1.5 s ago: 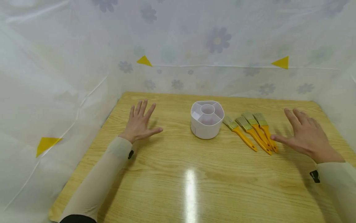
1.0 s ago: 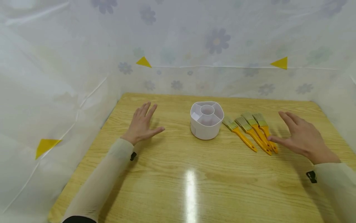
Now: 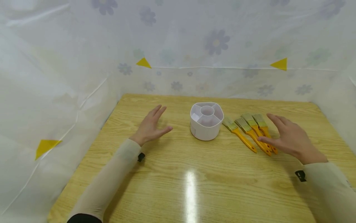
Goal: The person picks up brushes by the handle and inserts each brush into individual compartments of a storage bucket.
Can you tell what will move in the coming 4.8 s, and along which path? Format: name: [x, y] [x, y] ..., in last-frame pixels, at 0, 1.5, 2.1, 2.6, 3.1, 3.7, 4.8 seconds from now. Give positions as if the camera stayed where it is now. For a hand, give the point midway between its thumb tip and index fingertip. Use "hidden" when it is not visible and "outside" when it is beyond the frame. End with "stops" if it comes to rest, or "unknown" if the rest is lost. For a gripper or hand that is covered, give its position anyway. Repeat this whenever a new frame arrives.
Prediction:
left hand: [171, 117] [188, 118] [194, 117] [196, 114] stops
right hand: [266, 126] [248, 125] [241, 125] [238, 126] [235, 128] [234, 130] [235, 132]

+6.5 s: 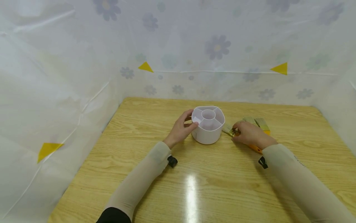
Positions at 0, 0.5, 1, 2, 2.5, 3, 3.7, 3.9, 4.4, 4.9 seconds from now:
paintbrush with orange handle: [236, 135] [236, 135] [236, 135] [236, 135] [236, 134] [237, 132] [239, 129] [240, 128] stops
right hand: [234, 134] [233, 133] [233, 134] [234, 134] [234, 133] [234, 131] [237, 127] [237, 125] [238, 124] [238, 122]

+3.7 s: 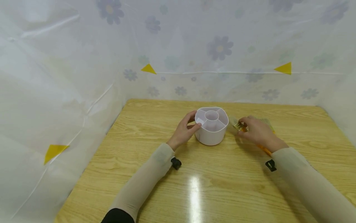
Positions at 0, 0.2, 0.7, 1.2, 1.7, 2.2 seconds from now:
paintbrush with orange handle: [243, 129] [244, 129] [245, 128] [245, 126] [245, 124] [245, 122]
right hand: [240, 127] [241, 126] [241, 125] [242, 123] [242, 120] [241, 118]

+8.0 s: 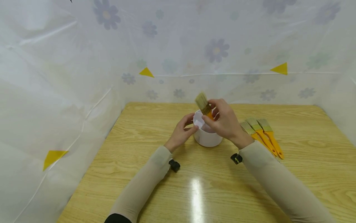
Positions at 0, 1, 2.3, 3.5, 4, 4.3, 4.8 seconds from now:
paintbrush with orange handle: [210, 116] [209, 121] [209, 126] [208, 128] stops
right hand: [207, 110] [206, 115] [205, 122] [205, 125] [206, 124] [208, 124] [215, 122]

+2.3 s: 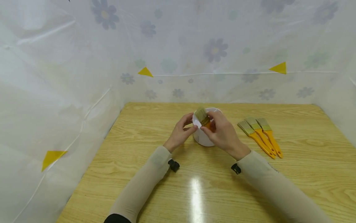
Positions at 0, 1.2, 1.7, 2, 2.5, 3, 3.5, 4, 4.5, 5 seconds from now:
right hand: [205, 121] [204, 124] [205, 124] [207, 124] [214, 121] [221, 118] [228, 117] [234, 118] [241, 117] [246, 117]

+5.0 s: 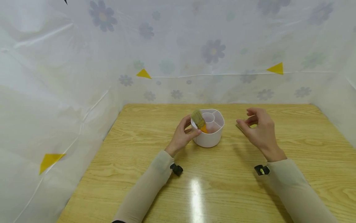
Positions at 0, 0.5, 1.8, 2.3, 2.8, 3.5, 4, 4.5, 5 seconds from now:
right hand: [244, 117] [244, 118] [247, 121] [248, 123] [248, 125] [248, 128] [248, 131] [250, 134] [252, 135]

